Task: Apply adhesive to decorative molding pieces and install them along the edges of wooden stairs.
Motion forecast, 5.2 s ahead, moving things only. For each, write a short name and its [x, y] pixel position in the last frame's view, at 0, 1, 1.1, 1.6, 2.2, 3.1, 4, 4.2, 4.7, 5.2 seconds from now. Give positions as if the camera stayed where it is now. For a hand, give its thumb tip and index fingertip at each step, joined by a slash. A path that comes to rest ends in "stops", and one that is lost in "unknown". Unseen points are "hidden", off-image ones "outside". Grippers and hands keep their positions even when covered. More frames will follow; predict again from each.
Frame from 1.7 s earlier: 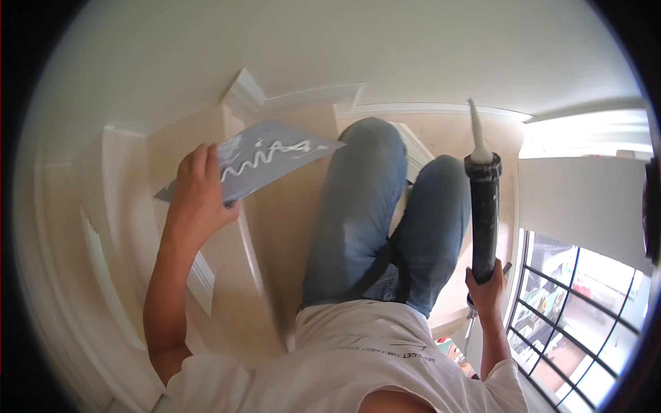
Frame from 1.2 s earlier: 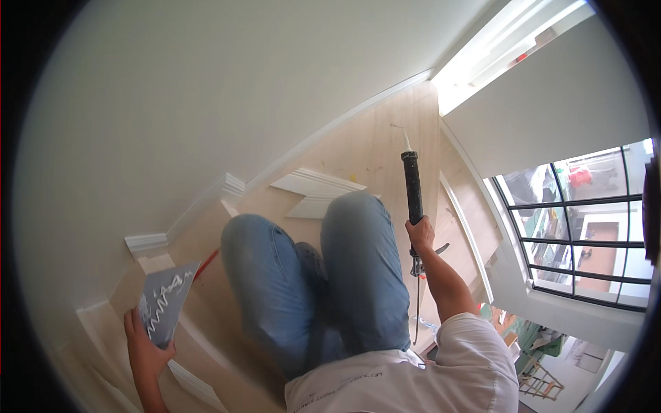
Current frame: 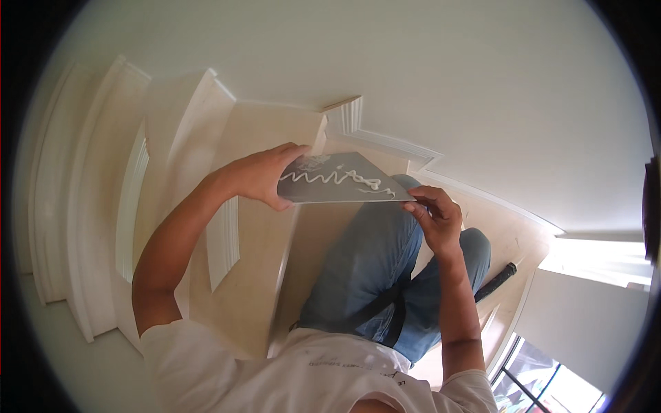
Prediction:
long white angled molding piece with gray back: [330, 179] [322, 152] [320, 138] [308, 112] [314, 108] [314, 106] stops
left hand: [287, 203]/[308, 149] [282, 150]/[264, 144] [275, 129]/[260, 123] [278, 110]/[255, 100] [272, 110]/[248, 99] [273, 109]/[240, 100] [304, 114]/[240, 96] [305, 116]/[237, 98] [296, 109]/[234, 96] [294, 107]/[233, 93]
right hand: [403, 209]/[410, 192] [405, 180]/[405, 178] [395, 164]/[393, 164] [385, 128]/[382, 132] [382, 119]/[379, 121] [373, 111]/[371, 120] [367, 114]/[374, 124] [365, 116]/[375, 125] [360, 119]/[372, 131] [363, 112]/[374, 124]

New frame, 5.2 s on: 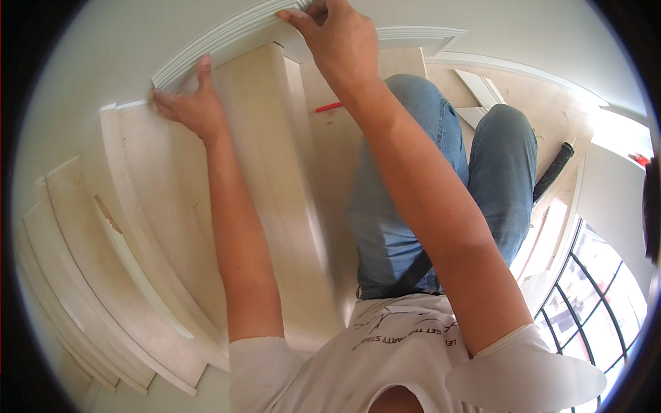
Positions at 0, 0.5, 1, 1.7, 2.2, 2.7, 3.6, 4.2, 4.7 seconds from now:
left hand: [214, 59]/[151, 93] [209, 54]/[153, 90] [229, 50]/[175, 56] [228, 53]/[183, 55] [241, 50]/[180, 53] [249, 46]/[182, 58] [212, 52]/[161, 80] [206, 51]/[155, 83] [204, 53]/[154, 85]
right hand: [286, 13]/[314, 19] [286, 14]/[314, 18] [286, 39]/[317, 40] [282, 33]/[325, 39] [275, 40]/[319, 42] [257, 46]/[285, 54] [284, 28]/[274, 50] [265, 18]/[272, 59] [268, 13]/[265, 56]

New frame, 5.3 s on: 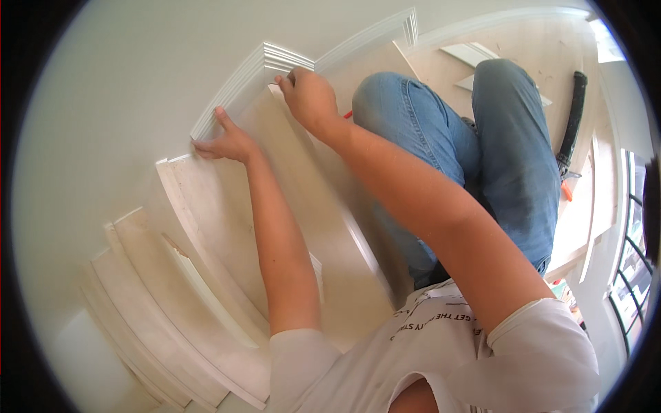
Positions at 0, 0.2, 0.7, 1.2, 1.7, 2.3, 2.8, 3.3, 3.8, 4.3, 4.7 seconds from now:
left hand: [219, 107]/[194, 143] [222, 103]/[191, 142] [240, 100]/[193, 143] [246, 102]/[192, 144] [246, 103]/[192, 146] [247, 102]/[194, 144] [243, 105]/[192, 149] [241, 105]/[189, 148] [246, 105]/[194, 146] [254, 96]/[217, 100] [258, 87]/[226, 90]
right hand: [281, 80]/[295, 92] [297, 70]/[308, 68] [287, 72]/[304, 61] [274, 79]/[302, 63] [258, 76]/[299, 63] [257, 68]/[290, 60] [298, 102]/[309, 91] [305, 103]/[313, 99] [308, 137]/[309, 128] [460, 111]/[450, 104] [295, 61]/[282, 49]

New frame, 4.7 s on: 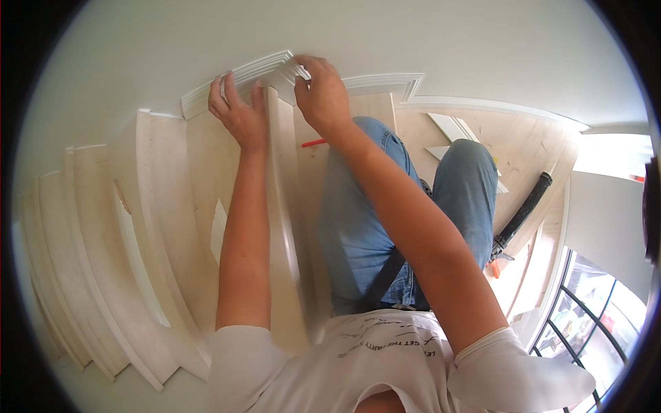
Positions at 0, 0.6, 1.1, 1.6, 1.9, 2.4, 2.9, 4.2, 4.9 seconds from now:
small notched white molding piece with gray back: [288, 75] [291, 76] [288, 75] [289, 75] [289, 75] [287, 74] [290, 76] [278, 60] [273, 62]
left hand: [259, 83]/[232, 73] [265, 80]/[233, 73] [262, 77]/[225, 75] [259, 79]/[224, 74] [258, 83]/[224, 72] [255, 83]/[224, 73] [257, 87]/[222, 76] [297, 78]/[306, 71] [289, 79]/[297, 71]
right hand: [302, 76]/[297, 61] [303, 69]/[298, 57] [299, 68]/[297, 55] [300, 73]/[297, 56] [303, 72]/[299, 57] [304, 74]/[299, 61] [312, 89]/[310, 82] [313, 81]/[310, 79] [306, 81]/[305, 77]

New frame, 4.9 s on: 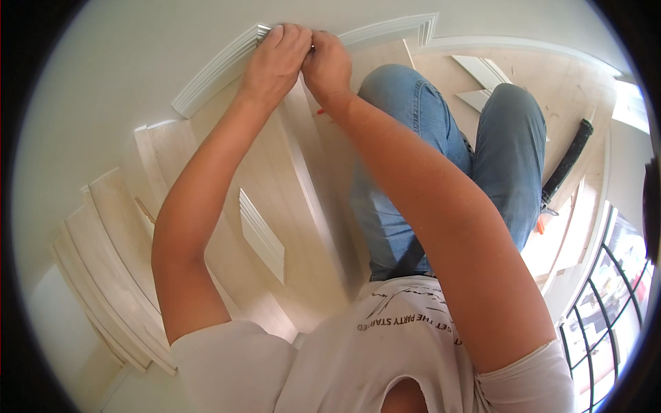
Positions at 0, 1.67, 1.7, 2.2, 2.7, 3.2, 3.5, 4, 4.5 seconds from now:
black caulking gun: [562, 169] [562, 169] [562, 169] [562, 169] [562, 169] [569, 149] [574, 161] [601, 219] [620, 275]
small notched white molding piece with gray back: [264, 34] [290, 60] [287, 63] [297, 77] [317, 106] [367, 137] [378, 139] [379, 146] [379, 146]
left hand: [286, 48]/[293, 37] [287, 57]/[267, 58] [286, 57]/[267, 58] [287, 92]/[274, 92] [304, 131]/[291, 129] [326, 184]/[317, 181] [344, 190]/[337, 187] [358, 194]/[350, 191] [578, 227]/[570, 182]
right hand: [306, 46]/[304, 42] [316, 67]/[312, 62] [316, 69]/[313, 63] [576, 195]/[574, 189] [555, 211]/[554, 205] [539, 206]/[553, 204] [548, 234]/[558, 225] [580, 239]/[582, 240] [574, 332]/[589, 293]

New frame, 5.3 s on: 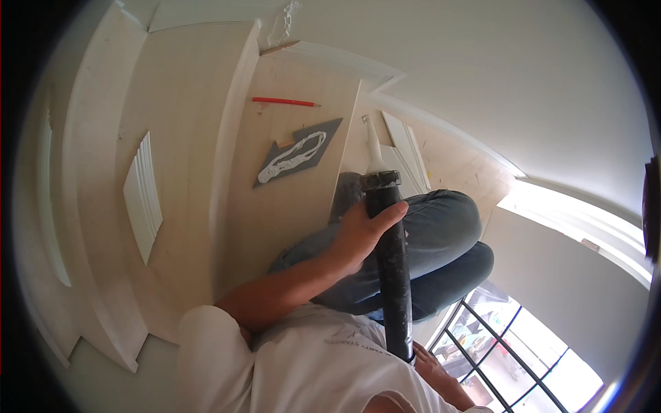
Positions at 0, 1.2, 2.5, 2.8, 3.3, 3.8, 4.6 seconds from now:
black caulking gun: [393, 274] [384, 252] [382, 251] [384, 251] [386, 251] [377, 254] [490, 268]
left hand: [404, 205]/[396, 209] [364, 166]/[371, 182] [361, 169]/[369, 188] [359, 169]/[367, 188] [360, 170]/[368, 188] [357, 177]/[366, 194] [441, 244]/[439, 223]
right hand: [414, 366]/[412, 347] [422, 367]/[420, 349] [429, 365]/[429, 348] [433, 362]/[434, 340] [430, 359]/[427, 332] [428, 351]/[419, 325] [441, 326]/[453, 313]

